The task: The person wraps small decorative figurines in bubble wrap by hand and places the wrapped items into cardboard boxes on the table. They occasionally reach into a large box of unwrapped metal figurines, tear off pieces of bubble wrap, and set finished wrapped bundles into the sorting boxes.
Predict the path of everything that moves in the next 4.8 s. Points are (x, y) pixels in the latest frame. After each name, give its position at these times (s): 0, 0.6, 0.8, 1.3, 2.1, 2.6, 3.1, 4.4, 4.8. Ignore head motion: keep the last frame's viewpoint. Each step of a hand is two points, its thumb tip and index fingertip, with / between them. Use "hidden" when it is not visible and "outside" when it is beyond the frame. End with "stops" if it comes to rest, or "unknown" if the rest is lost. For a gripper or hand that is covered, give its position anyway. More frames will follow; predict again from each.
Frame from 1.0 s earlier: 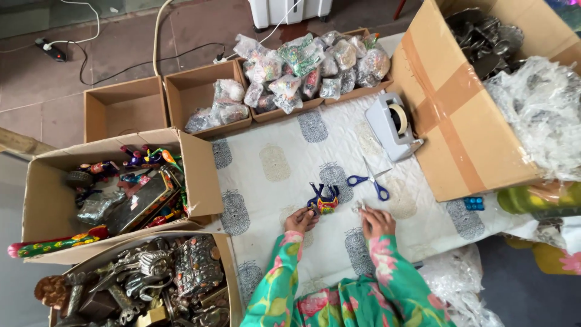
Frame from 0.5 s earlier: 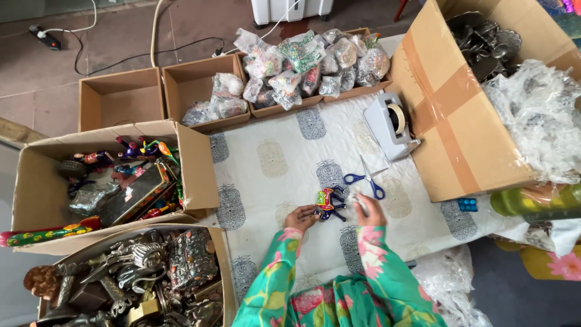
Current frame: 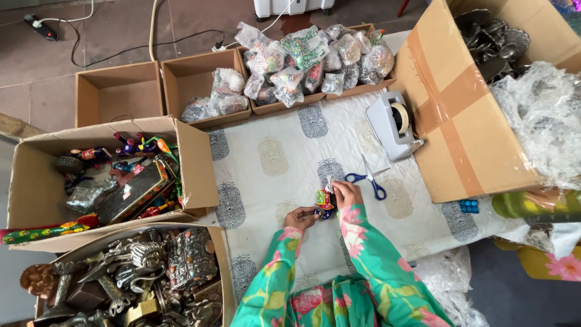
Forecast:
colorful painted blue animal figurine: (324, 202) (326, 202) (326, 204) (326, 204) (327, 201) (322, 209) (323, 213) (319, 202) (311, 215)
small white wiping cloth: (330, 186) (349, 183) (332, 189) (331, 202) (317, 211) (345, 203) (328, 200) (324, 185) (317, 198)
left hand: (317, 216)/(315, 209) (317, 217)/(315, 209) (318, 217)/(315, 209) (317, 216)/(315, 209) (304, 207)/(311, 210) (308, 209)/(310, 209) (314, 214)/(311, 210) (298, 204)/(303, 201) (291, 203)/(304, 204)
right hand: (333, 192)/(330, 185) (352, 188)/(349, 180) (340, 194)/(336, 185) (336, 211)/(336, 205) (324, 223)/(316, 209) (336, 203)/(341, 204) (333, 203)/(332, 196) (338, 190)/(336, 184) (325, 201)/(324, 189)

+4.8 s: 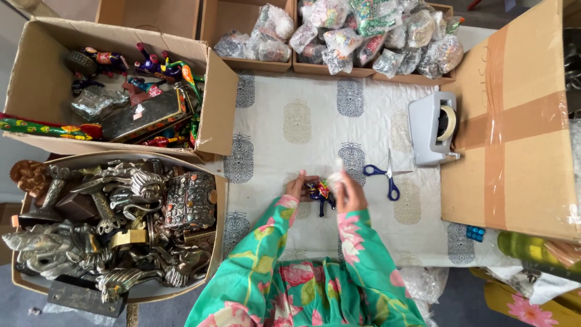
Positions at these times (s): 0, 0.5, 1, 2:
small white wiping cloth: (336, 178) (347, 181) (348, 200) (329, 184)
left hand: (303, 172)/(316, 177) (319, 185)/(320, 182) (322, 189)/(323, 182) (328, 199)/(310, 161)
right hand: (343, 184)/(347, 173) (353, 188)/(351, 178) (354, 209)/(352, 203) (333, 194)/(331, 185)

